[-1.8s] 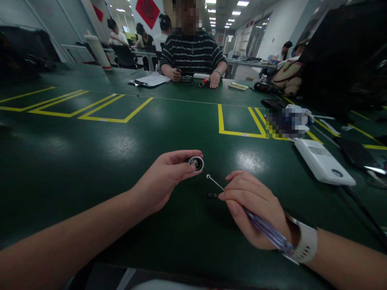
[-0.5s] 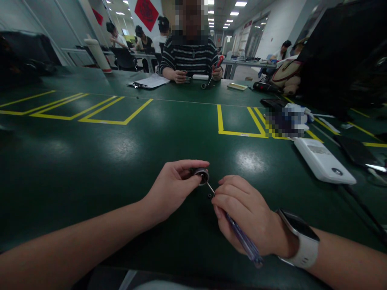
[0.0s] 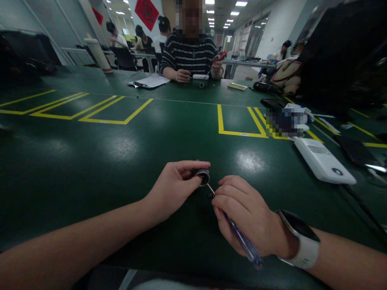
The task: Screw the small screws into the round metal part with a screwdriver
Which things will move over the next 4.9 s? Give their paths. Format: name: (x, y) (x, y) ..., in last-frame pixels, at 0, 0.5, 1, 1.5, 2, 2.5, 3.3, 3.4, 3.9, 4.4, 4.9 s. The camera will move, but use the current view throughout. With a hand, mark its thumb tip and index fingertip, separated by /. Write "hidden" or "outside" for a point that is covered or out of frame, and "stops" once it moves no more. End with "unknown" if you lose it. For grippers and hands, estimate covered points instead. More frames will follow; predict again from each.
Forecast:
round metal part: (202, 177) (203, 177) (203, 178) (199, 164) (199, 156) (203, 167) (204, 177) (204, 177) (203, 178) (195, 159) (195, 159)
purple-handled screwdriver: (235, 230) (232, 233) (231, 233) (247, 176) (247, 184) (251, 225) (241, 226) (241, 227) (234, 228) (245, 180) (236, 213)
small ring-shaped screw: (215, 195) (215, 195) (215, 195) (215, 195) (215, 195) (210, 175) hidden hidden hidden hidden hidden
small ring-shaped screw: (209, 196) (209, 196) (209, 196) (209, 196) (209, 196) (209, 196) (209, 196) (209, 196) (209, 196) (209, 196) (209, 183)
left hand: (208, 179)/(213, 164) (209, 179)/(214, 166) (209, 181)/(215, 168) (205, 172)/(201, 152) (201, 159)/(203, 151) (208, 173)/(205, 156) (209, 178)/(212, 167) (208, 177)/(212, 166) (209, 178)/(213, 167) (203, 171)/(198, 151) (202, 168)/(199, 152)
right hand: (220, 211)/(211, 213) (217, 213)/(211, 217) (216, 214)/(211, 218) (230, 169)/(225, 184) (222, 175)/(225, 196) (223, 199)/(219, 205) (215, 201)/(213, 203) (213, 201)/(213, 204) (212, 203)/(208, 207) (223, 174)/(222, 191) (216, 196)/(221, 209)

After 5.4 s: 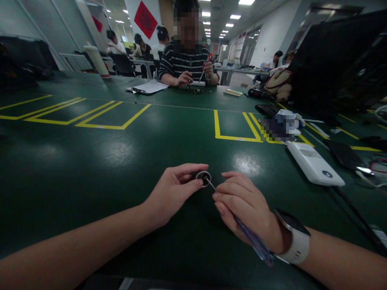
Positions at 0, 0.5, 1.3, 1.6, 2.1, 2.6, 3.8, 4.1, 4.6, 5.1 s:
round metal part: (203, 179) (206, 183) (193, 165) (188, 154) (189, 160) (188, 160) (188, 162) (188, 161) (187, 161) (189, 164)
purple-handled screwdriver: (241, 226) (238, 227) (244, 177) (231, 160) (225, 177) (223, 166) stops
left hand: (208, 182)/(209, 167) (208, 183)/(214, 173) (194, 172)/(202, 157) (197, 158)/(191, 154) (200, 162)/(192, 163) (197, 161)/(192, 164) (194, 162)/(192, 165) (194, 161)/(192, 164) (196, 161)/(192, 164) (194, 163)/(193, 167)
right hand: (218, 204)/(212, 206) (214, 203)/(211, 205) (222, 166)/(219, 180) (214, 152)/(212, 164) (210, 172)/(198, 172) (213, 162)/(205, 165) (213, 161)/(204, 166) (212, 164)/(201, 167) (213, 162)/(204, 166) (214, 160)/(207, 167)

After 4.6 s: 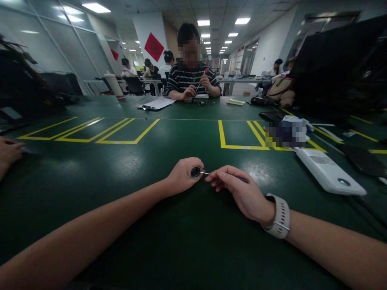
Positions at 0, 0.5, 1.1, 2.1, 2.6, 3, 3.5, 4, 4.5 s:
purple-handled screwdriver: (228, 176) (229, 176) (231, 178) (225, 178) (221, 175) (222, 182) (225, 175) (220, 173) (219, 174)
right hand: (219, 173)/(210, 178) (220, 172)/(214, 179) (223, 172)/(219, 182) (218, 178)/(206, 174) (219, 171)/(207, 172) (214, 182)/(203, 179) (218, 176)/(208, 172) (219, 173)/(211, 171) (219, 174)/(211, 172)

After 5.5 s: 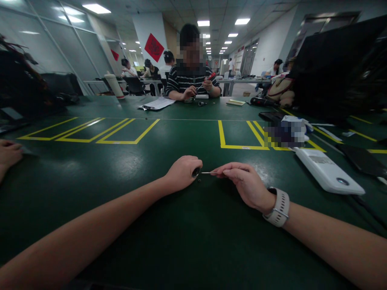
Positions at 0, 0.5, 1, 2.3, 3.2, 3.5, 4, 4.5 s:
right hand: (224, 172)/(217, 171) (223, 173)/(216, 174) (214, 180)/(205, 174) (215, 181)/(207, 175) (219, 175)/(211, 175) (220, 176)/(213, 177) (220, 174)/(212, 177) (217, 179)/(210, 180)

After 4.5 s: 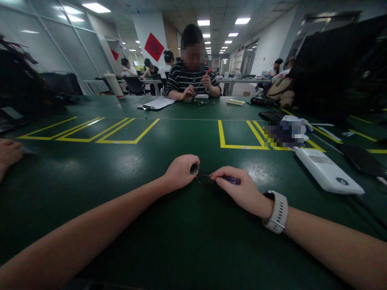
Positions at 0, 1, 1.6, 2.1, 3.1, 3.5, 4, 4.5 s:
round metal part: (193, 169) (194, 170) (186, 155) (169, 153) (190, 173) (197, 182) (200, 188) (199, 189)
purple-handled screwdriver: (223, 178) (226, 173) (215, 172) (210, 215) (232, 202) (238, 232) (230, 231) (229, 235)
left hand: (196, 168)/(196, 170) (203, 172)/(198, 172) (202, 157)/(191, 157) (189, 147)/(181, 157) (194, 177)/(196, 164) (200, 186)/(203, 172) (205, 191)/(208, 179) (202, 187)/(207, 179)
right hand: (217, 179)/(209, 179) (216, 171)/(214, 176) (208, 174)/(202, 169) (212, 218)/(193, 220) (218, 200)/(221, 212) (219, 226)/(218, 226) (211, 222)/(214, 222) (210, 222)/(213, 225)

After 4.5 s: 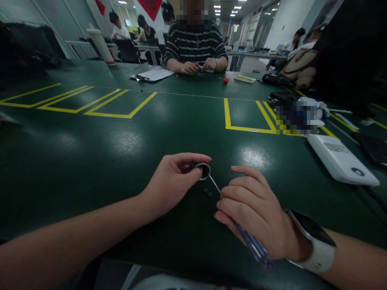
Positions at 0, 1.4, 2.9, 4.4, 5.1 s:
round metal part: (203, 171) (205, 171) (198, 148) (203, 170) (203, 154)
purple-handled screwdriver: (241, 229) (236, 228) (245, 199) (242, 219) (248, 173)
left hand: (207, 169)/(213, 161) (211, 171)/(215, 160) (197, 152)/(201, 142) (209, 169)/(214, 162) (205, 156)/(204, 143)
right hand: (217, 212)/(220, 214) (216, 212)/(218, 211) (228, 194)/(231, 207) (221, 206)/(220, 208) (234, 168)/(235, 184)

